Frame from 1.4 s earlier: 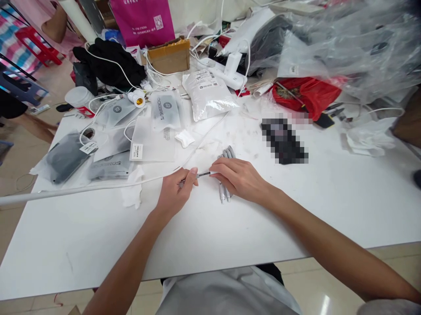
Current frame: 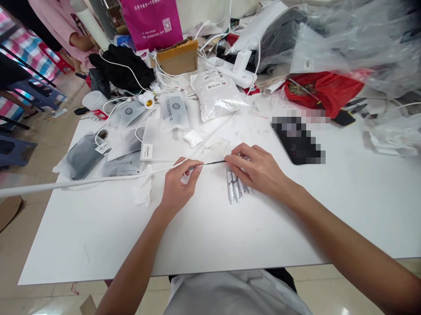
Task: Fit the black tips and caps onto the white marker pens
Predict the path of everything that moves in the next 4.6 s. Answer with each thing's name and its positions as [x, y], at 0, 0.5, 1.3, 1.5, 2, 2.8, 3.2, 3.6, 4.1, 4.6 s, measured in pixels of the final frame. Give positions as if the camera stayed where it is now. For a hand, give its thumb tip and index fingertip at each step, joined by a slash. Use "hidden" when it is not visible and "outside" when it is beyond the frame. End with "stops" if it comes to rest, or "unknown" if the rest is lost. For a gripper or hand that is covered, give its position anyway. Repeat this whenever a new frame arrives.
white pen with grey grip: [236, 159] [233, 161] [227, 168] [235, 160] [234, 160] [225, 169] [231, 163] [230, 167] stops
grey pen tip section with black refill: [197, 166] [198, 168] [200, 173] [196, 168] [195, 169] [201, 173] [205, 172] [202, 178] [206, 182] [206, 183]
left hand: [200, 167]/[205, 166] [204, 169]/[206, 164] [205, 172]/[208, 173] [200, 168]/[201, 169] [203, 168]/[206, 162] [211, 174]/[213, 164] [210, 175]/[216, 160] [216, 176]/[218, 174] [222, 180]/[220, 191] [220, 178]/[226, 180]
right hand: [232, 162]/[227, 162] [230, 165]/[225, 165] [221, 171]/[221, 168] [229, 161]/[226, 158] [228, 163]/[223, 155] [220, 175]/[226, 165] [222, 168]/[227, 163] [219, 177]/[232, 158] [228, 175]/[236, 148] [227, 172]/[237, 148]

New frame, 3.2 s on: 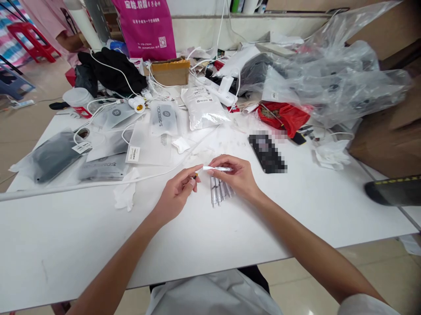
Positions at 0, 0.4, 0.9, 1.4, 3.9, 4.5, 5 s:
white pen with grey grip: [216, 169] [215, 172] [214, 173] [213, 172] [188, 163] [189, 169] [200, 176]
grey pen tip section with black refill: [192, 177] [189, 182] [193, 186] [192, 187] hidden hidden hidden
left hand: [197, 179]/[203, 166] [202, 180]/[204, 178] [207, 183]/[205, 194] [206, 181]/[211, 184] [190, 173]/[194, 161] [192, 175]/[195, 162] [199, 184]/[206, 176]
right hand: [208, 173]/[212, 169] [205, 181]/[217, 164] [213, 178]/[221, 155] [212, 176]/[221, 155] unknown

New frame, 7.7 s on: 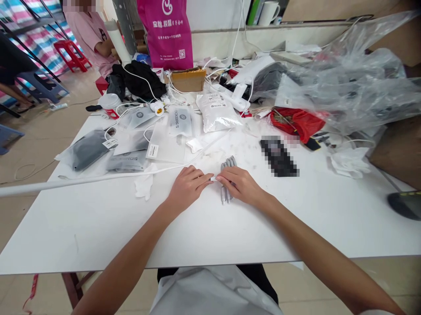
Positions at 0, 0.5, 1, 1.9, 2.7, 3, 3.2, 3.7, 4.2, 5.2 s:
white pen with grey grip: [214, 179] [215, 179] [215, 177] [218, 175] [213, 162] [215, 166] [219, 164] [228, 166] [244, 169] [201, 185]
left hand: [212, 181]/[213, 176] [211, 182]/[215, 174] [205, 178]/[215, 174] [209, 178]/[212, 173] [204, 173]/[209, 172] [206, 174]/[206, 171] [207, 174]/[207, 172] [208, 177]/[209, 168] [206, 176]/[211, 172] [197, 163]/[194, 157]
right hand: [217, 181]/[218, 182] [217, 183]/[218, 180] [220, 181]/[216, 179] [223, 174]/[224, 175] [222, 151]/[223, 154] [225, 155]/[228, 160] [228, 154]/[231, 161] [237, 148]/[237, 157] [259, 144]/[256, 166] [198, 212]/[197, 190]

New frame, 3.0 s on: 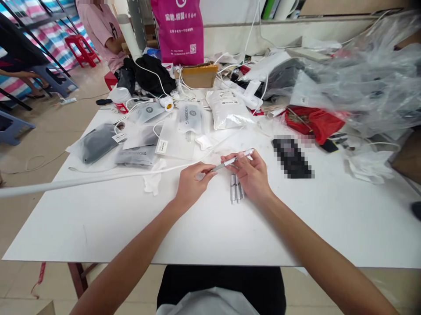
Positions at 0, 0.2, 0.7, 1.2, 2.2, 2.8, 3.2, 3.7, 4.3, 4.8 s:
white pen with grey grip: [227, 163] [234, 161] [241, 162] [257, 166] [214, 180] [211, 184] stops
white pen with grey grip: [232, 185] [232, 185] [232, 185] [232, 185] [232, 185] [233, 185] [233, 185] [227, 177] stops
left hand: [217, 171]/[218, 167] [218, 171]/[219, 169] [219, 174]/[221, 165] [217, 173]/[222, 169] [209, 159]/[205, 153] [215, 168]/[211, 166] [216, 169]/[212, 164] [214, 160]/[209, 158] [217, 163]/[212, 163] [217, 164]/[212, 168]
right hand: [240, 151]/[242, 158] [243, 150]/[244, 158] [253, 144]/[252, 154] [277, 142]/[271, 165] [209, 209]/[209, 187] [211, 200]/[215, 182] [225, 172]/[237, 172] [212, 212]/[208, 184] [210, 207]/[208, 192] [208, 211]/[209, 194]

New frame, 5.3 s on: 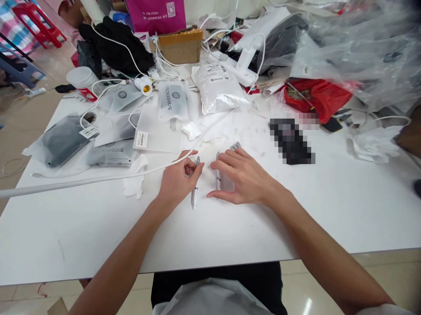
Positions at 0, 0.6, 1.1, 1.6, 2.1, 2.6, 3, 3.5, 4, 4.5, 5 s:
white pen with grey grip: [196, 184] [194, 183] [208, 184] [208, 184] [208, 184] [208, 184] [204, 186] [200, 189] [194, 190] [195, 188] [195, 187]
white pen with grey grip: [218, 175] [211, 177] [217, 179] [275, 149] [263, 139] [263, 149] [211, 206] [205, 184] [205, 181] [205, 181] [204, 194]
left hand: [204, 164]/[197, 175] [206, 163]/[198, 171] [199, 151]/[202, 158] [200, 154]/[205, 161] [205, 158]/[207, 164] [214, 165]/[213, 165] [212, 165]/[212, 163] [198, 154]/[199, 152] [202, 161]/[198, 157] [200, 166]/[200, 161] [200, 165]/[200, 163]
right hand: [205, 199]/[212, 173] [205, 209]/[207, 174] [215, 185]/[206, 181] [313, 117]/[294, 148] [295, 111]/[282, 129] [325, 119]/[280, 159] [206, 243]/[209, 224] [202, 215]/[199, 190] [228, 164]/[240, 162] [221, 173]/[231, 163] [211, 190]/[207, 194]

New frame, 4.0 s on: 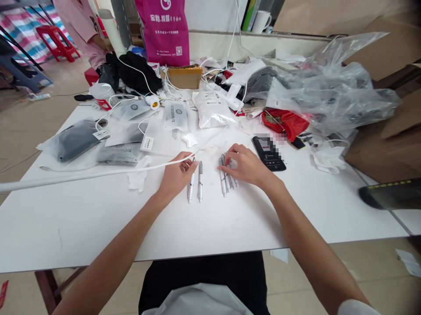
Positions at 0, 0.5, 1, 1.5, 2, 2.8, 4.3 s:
white pen with grey grip: [200, 181] [200, 181] [198, 191] [259, 150] [254, 155] [249, 160] [204, 167]
white pen with grey grip: [222, 177] [220, 176] [218, 171] [218, 171] [218, 171] [218, 171] [275, 154]
left hand: [199, 162]/[196, 160] [196, 168]/[196, 165] [196, 167]/[196, 166] [201, 168]/[198, 168] [201, 170]/[200, 168] [218, 182]/[217, 167] [189, 150]/[193, 158]
right hand: [219, 168]/[229, 167] [214, 175]/[222, 167] [205, 188]/[201, 192] [289, 127]/[270, 154] [277, 134]/[269, 155] [287, 136]/[263, 164] [301, 135]/[282, 157]

